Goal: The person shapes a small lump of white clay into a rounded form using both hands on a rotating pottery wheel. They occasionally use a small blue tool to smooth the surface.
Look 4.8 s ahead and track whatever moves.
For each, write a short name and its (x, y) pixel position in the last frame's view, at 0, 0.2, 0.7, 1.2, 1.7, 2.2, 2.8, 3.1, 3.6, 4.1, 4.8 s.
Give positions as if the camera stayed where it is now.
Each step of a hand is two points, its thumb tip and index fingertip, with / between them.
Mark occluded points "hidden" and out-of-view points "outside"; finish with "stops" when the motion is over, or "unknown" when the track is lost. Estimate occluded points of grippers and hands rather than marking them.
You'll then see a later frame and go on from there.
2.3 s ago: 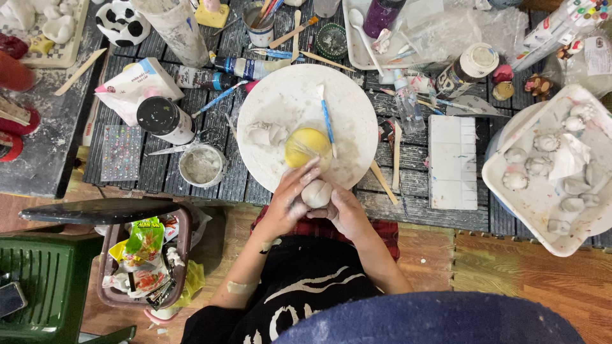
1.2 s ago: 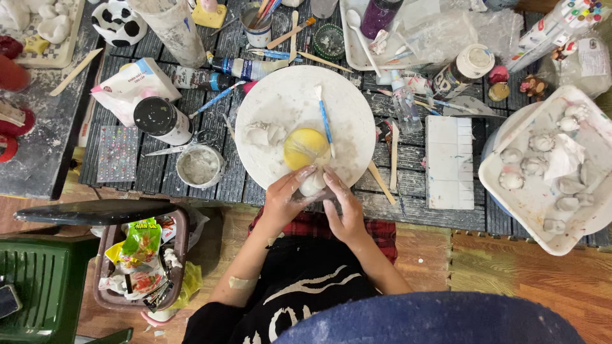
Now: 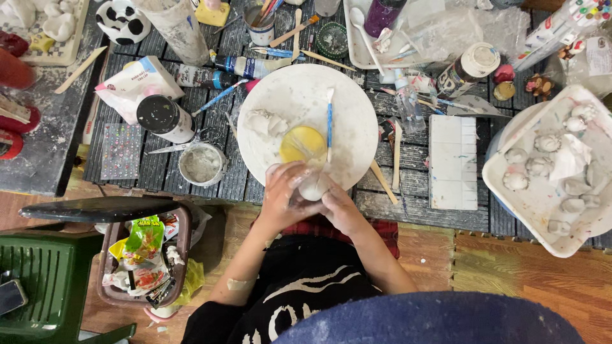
rounded white clay piece: (314, 185) (317, 188) (324, 191) (328, 190) (331, 191) (333, 192) (330, 189) (331, 191) (327, 191) stops
left hand: (324, 203)/(311, 171) (318, 203)/(320, 179) (327, 207)/(328, 179) (332, 203)/(329, 178) (331, 204)/(331, 183) (330, 206)/(333, 184) (331, 208)/(330, 177) (332, 208)/(332, 176) (331, 201)/(329, 174) (331, 205)/(329, 176) (329, 208)/(328, 182)
right hand: (326, 194)/(309, 175) (327, 194)/(316, 174) (334, 196)/(315, 179) (335, 192)/(322, 178) (325, 214)/(328, 178) (328, 207)/(327, 178) (330, 202)/(326, 179) (330, 207)/(327, 178) (327, 203)/(321, 180) (326, 210)/(323, 181) (341, 203)/(324, 179)

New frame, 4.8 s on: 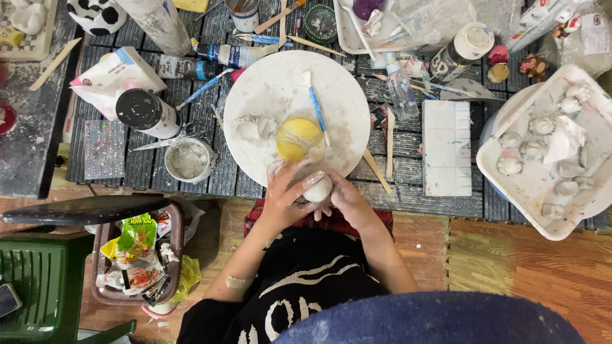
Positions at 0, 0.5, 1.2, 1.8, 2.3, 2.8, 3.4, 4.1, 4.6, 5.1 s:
left hand: (322, 201)/(320, 175) (319, 199)/(320, 172) (321, 193)/(327, 174) (325, 192)/(325, 167) (321, 189)/(323, 166) (327, 191)/(322, 171) (321, 192)/(327, 182) (321, 194)/(332, 183) (319, 201)/(328, 182) (318, 205)/(325, 181)
right hand: (334, 195)/(316, 171) (316, 206)/(317, 174) (328, 189)/(319, 167) (322, 197)/(318, 169) (317, 197)/(329, 165) (335, 184)/(324, 173) (328, 198)/(327, 179) (334, 190)/(327, 178) (349, 181)/(329, 181) (347, 180)/(328, 180)

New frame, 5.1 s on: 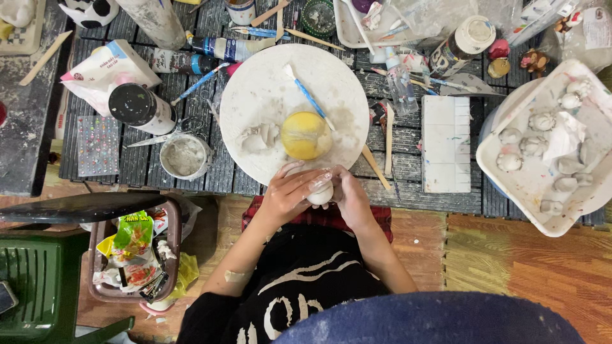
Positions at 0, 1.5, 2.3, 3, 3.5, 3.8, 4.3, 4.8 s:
rounded white clay piece: (320, 191) (313, 184) (323, 184) (321, 181) (326, 184) (328, 185) (330, 189) (335, 190)
left hand: (318, 202)/(324, 178) (319, 187)/(314, 169) (326, 196)/(317, 171) (321, 198)/(313, 184) (327, 199)/(320, 175) (328, 196)/(321, 173) (330, 199)/(317, 177) (334, 205)/(321, 185)
right hand: (347, 176)/(328, 177) (319, 192)/(314, 165) (344, 174)/(321, 164) (333, 189)/(323, 162) (325, 187)/(319, 164) (317, 199)/(318, 169) (315, 202)/(316, 176) (320, 196)/(320, 179)

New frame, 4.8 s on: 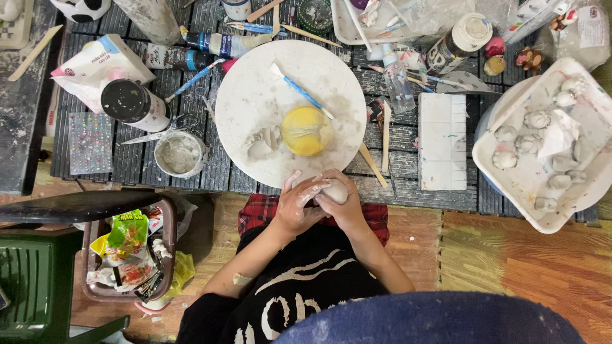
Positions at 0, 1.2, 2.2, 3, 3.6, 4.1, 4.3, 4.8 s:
rounded white clay piece: (334, 191) (330, 191) (319, 183) (318, 184) (320, 184) (317, 187) (318, 189) (318, 184)
left hand: (333, 206)/(320, 186) (330, 200)/(322, 179) (326, 201)/(318, 169) (322, 201)/(326, 168) (321, 201)/(328, 168) (326, 200)/(327, 171) (325, 204)/(327, 173) (318, 198)/(322, 167)
right hand: (318, 197)/(319, 180) (314, 198)/(317, 175) (336, 178)/(312, 173) (326, 187)/(314, 182) (326, 185)/(313, 176) (328, 188)/(313, 174) (319, 206)/(316, 173) (317, 197)/(323, 169)

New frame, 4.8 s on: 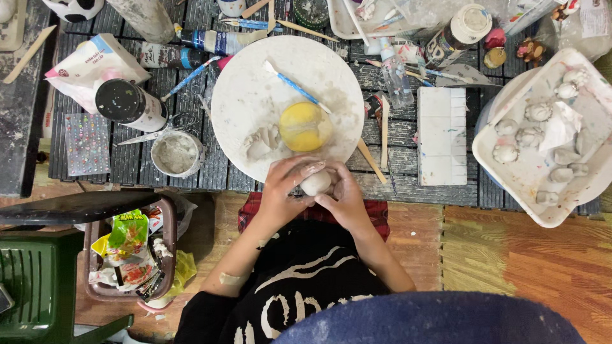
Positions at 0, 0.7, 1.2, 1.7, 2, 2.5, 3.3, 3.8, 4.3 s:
rounded white clay piece: (317, 182) (323, 183) (321, 178) (286, 174) (274, 173) (272, 172) (270, 173) (289, 179) (300, 175)
round yellow sponge: (304, 126) (304, 126) (304, 126) (304, 126) (292, 115) stops
left hand: (317, 195)/(321, 164) (328, 200)/(325, 170) (324, 196)/(322, 164) (277, 181)/(284, 161) (280, 191)/(274, 159) (280, 186)/(270, 161) (276, 188)/(270, 160) (306, 192)/(280, 160) (304, 190)/(296, 157)
right hand: (316, 195)/(321, 166) (335, 175)/(327, 163) (324, 183)/(323, 161) (307, 181)/(305, 159) (299, 158)/(296, 135) (272, 187)/(284, 161) (288, 183)/(278, 158) (302, 191)/(295, 166) (301, 188)/(303, 163)

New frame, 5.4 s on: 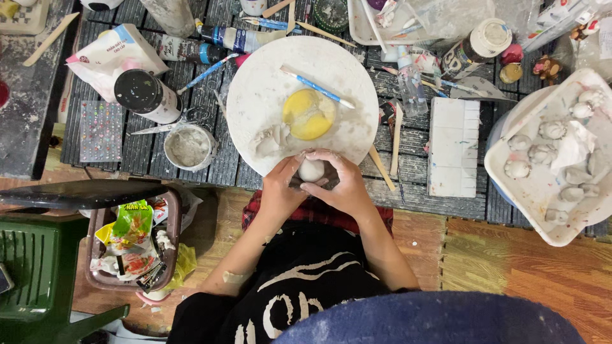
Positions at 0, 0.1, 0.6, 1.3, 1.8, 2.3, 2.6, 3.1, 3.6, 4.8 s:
left hand: (314, 180)/(305, 152) (314, 181)/(307, 153) (321, 182)/(309, 154) (324, 187)/(304, 154) (324, 193)/(303, 157) (324, 192)/(305, 157) (322, 187)/(308, 156) (327, 196)/(305, 155) (324, 195)/(315, 154) (329, 190)/(317, 151)
right hand: (305, 186)/(312, 157) (306, 184)/(311, 157) (319, 175)/(315, 161) (327, 177)/(314, 158) (324, 165)/(313, 155) (323, 165)/(313, 158) (328, 159)/(317, 151) (316, 183)/(321, 150) (326, 180)/(325, 162) (368, 156)/(357, 151)

